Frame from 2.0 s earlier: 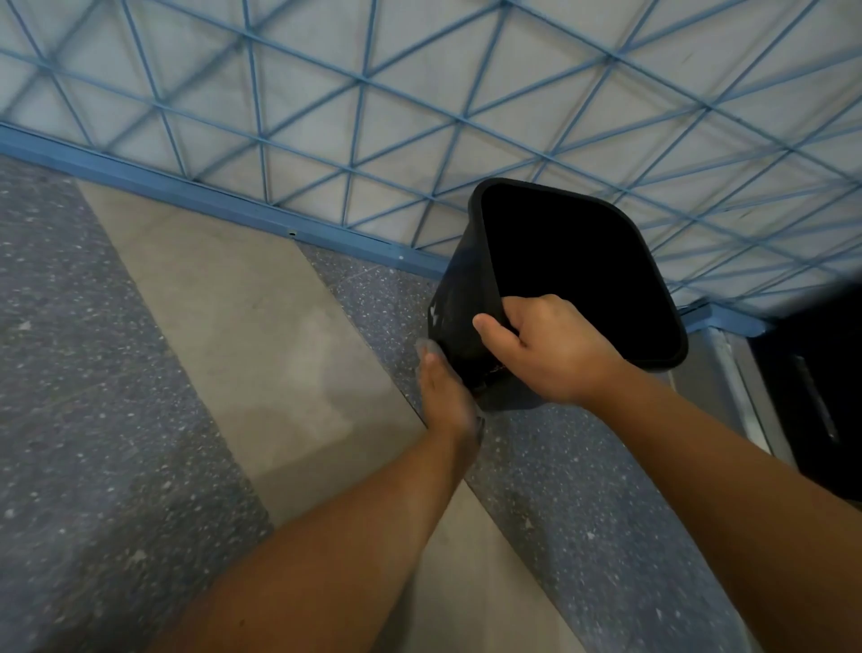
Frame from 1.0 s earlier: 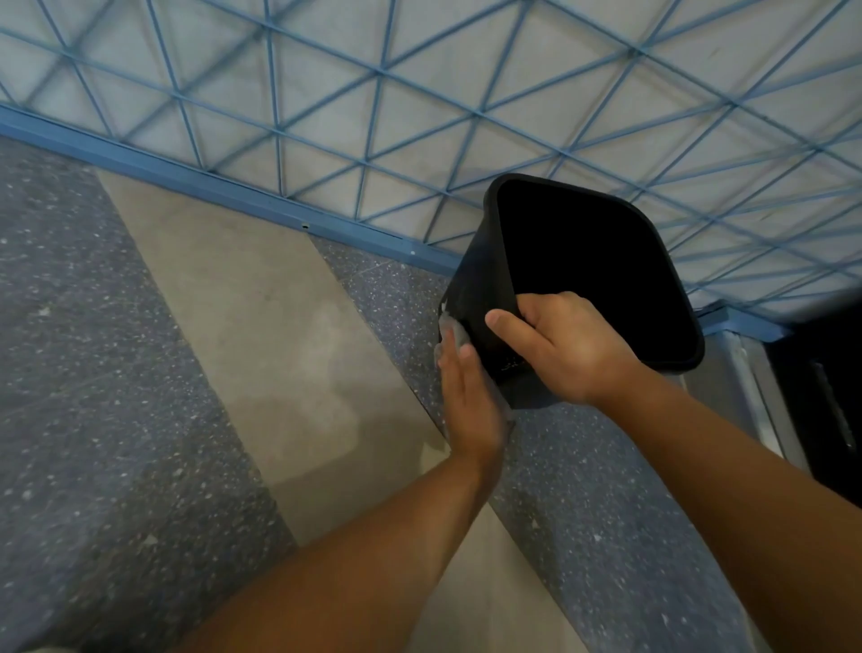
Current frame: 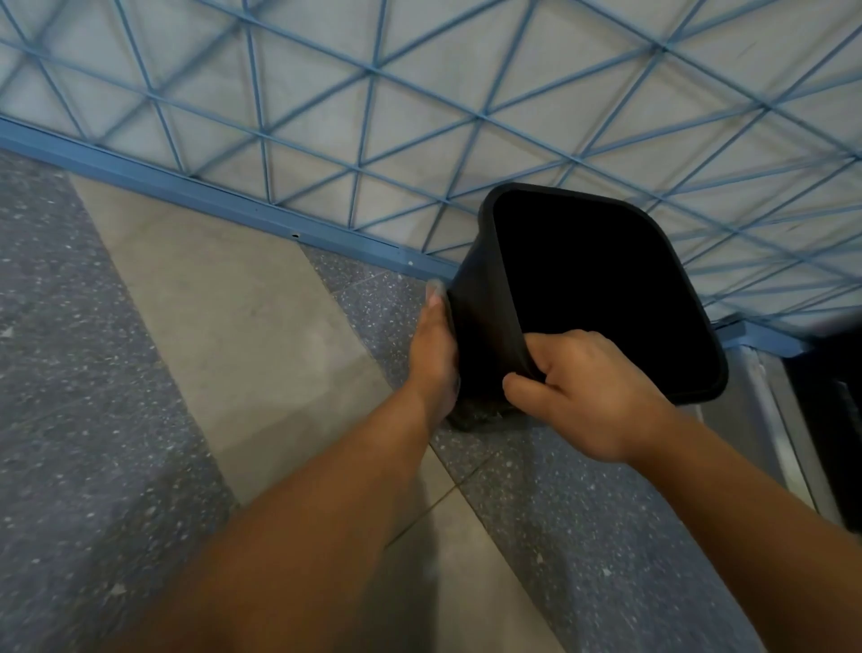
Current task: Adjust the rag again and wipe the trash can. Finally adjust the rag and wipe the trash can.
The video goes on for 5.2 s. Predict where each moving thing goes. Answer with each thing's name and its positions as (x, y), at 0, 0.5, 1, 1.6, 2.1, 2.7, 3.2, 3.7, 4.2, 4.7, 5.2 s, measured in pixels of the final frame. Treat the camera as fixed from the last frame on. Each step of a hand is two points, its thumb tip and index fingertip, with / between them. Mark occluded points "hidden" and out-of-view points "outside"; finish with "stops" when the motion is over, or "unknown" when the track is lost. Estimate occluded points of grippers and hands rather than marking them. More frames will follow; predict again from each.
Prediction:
black plastic trash can: (576, 303) (578, 302) (578, 303) (578, 303) (579, 303) (580, 302) (576, 301) (600, 311) (597, 324) (599, 337) (597, 338)
gray cloth rag: (447, 323) (445, 330) (446, 328) (448, 322) (447, 321) (452, 320) (443, 330) (473, 340) (480, 338) (419, 387) (419, 329)
left hand: (454, 287)/(456, 288) (451, 302)/(441, 295) (445, 294)/(451, 282) (449, 295)/(450, 289) (448, 292)/(452, 289) (443, 292)/(444, 276) (446, 303)/(452, 306) (466, 293)/(467, 281) (460, 315)/(469, 288) (406, 339)/(438, 356) (428, 328)/(420, 306)
right hand: (499, 378)/(538, 393) (497, 372)/(537, 388) (500, 373)/(537, 385) (499, 371)/(539, 384) (498, 371)/(538, 383) (497, 367)/(537, 381) (499, 368)/(540, 379) (483, 332)/(532, 360) (485, 351)/(540, 382) (508, 371)/(557, 401) (512, 401)/(532, 387)

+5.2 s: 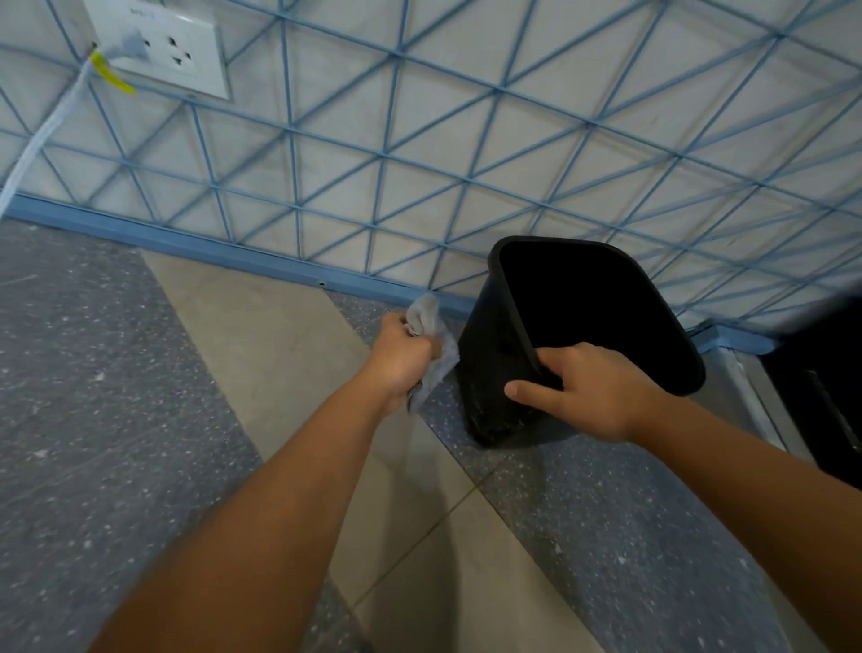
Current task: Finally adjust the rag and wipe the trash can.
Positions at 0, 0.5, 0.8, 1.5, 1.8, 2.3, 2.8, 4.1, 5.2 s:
black plastic trash can: (568, 334) (572, 338) (572, 338) (572, 338) (566, 330) (557, 313) (553, 317) (560, 325) (559, 328)
gray cloth rag: (432, 347) (447, 341) (441, 342) (430, 336) (465, 366) (469, 290) (465, 401) (454, 411) (462, 422)
left hand: (439, 346)/(431, 329) (431, 355)/(459, 314) (423, 341)/(418, 320) (403, 298)/(412, 306) (442, 336)/(446, 340) (467, 279)/(477, 292) (445, 364)/(454, 384) (433, 384)/(435, 389) (439, 395)/(441, 402)
right hand: (509, 385)/(527, 382) (490, 321)/(493, 277) (487, 319)/(494, 325) (456, 366)/(442, 338) (519, 346)/(522, 341) (520, 351)/(535, 377) (519, 351)/(528, 376) (513, 338)/(539, 372) (524, 340)/(533, 370)

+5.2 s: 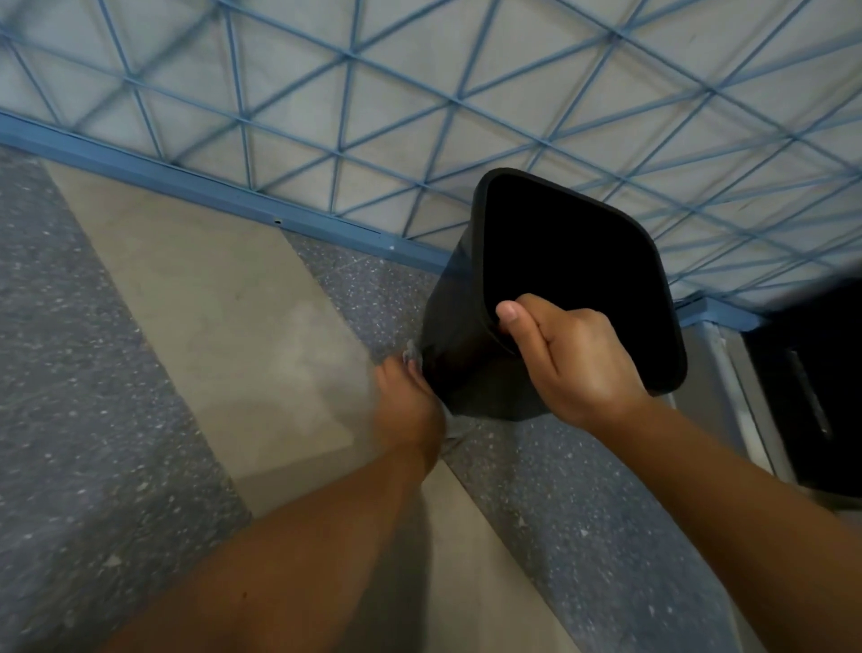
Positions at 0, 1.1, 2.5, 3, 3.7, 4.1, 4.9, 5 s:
gray cloth rag: (431, 388) (391, 275) (351, 231) (378, 181) (310, 248) (299, 277) stops
left hand: (408, 358)/(409, 366) (375, 252)/(375, 257) (370, 204)/(357, 213) (381, 158)/(374, 183) (346, 169)/(359, 202) (290, 224)/(294, 220) (272, 250)/(279, 253) (269, 263)/(276, 256)
right hand: (510, 304)/(517, 340) (534, 295)/(525, 326) (516, 270)/(533, 309) (488, 255)/(502, 233) (306, 269)/(335, 204) (330, 250)/(330, 232) (321, 289)/(324, 280) (324, 279)/(330, 278)

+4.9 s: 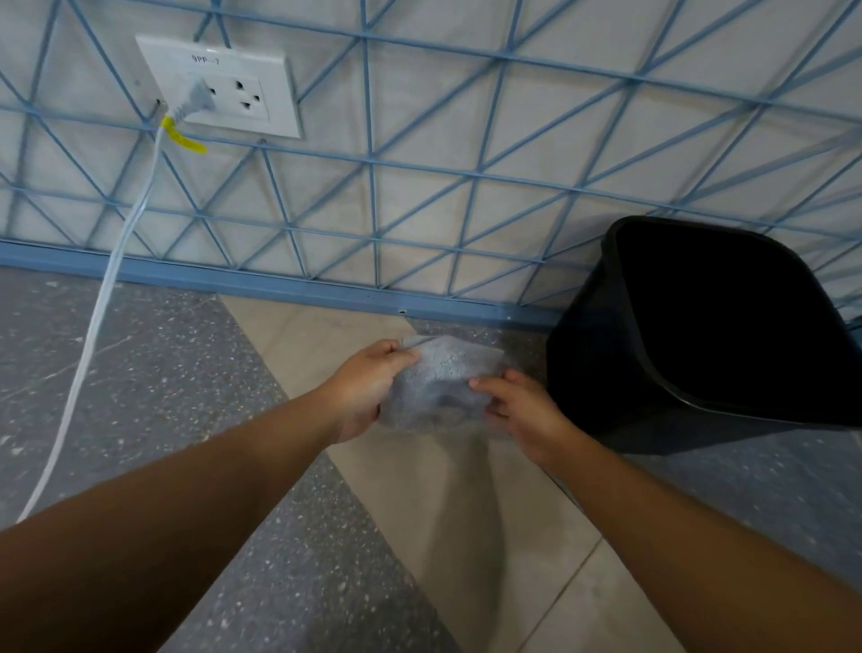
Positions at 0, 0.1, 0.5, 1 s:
gray cloth rag: (442, 382) (438, 375) (432, 356) (433, 357)
left hand: (418, 353)/(424, 355) (413, 362)/(413, 350) (408, 347)/(399, 327) (410, 350)/(377, 342)
right hand: (467, 384)/(469, 374) (461, 368)/(466, 366) (454, 356)/(458, 348) (457, 349)/(475, 350)

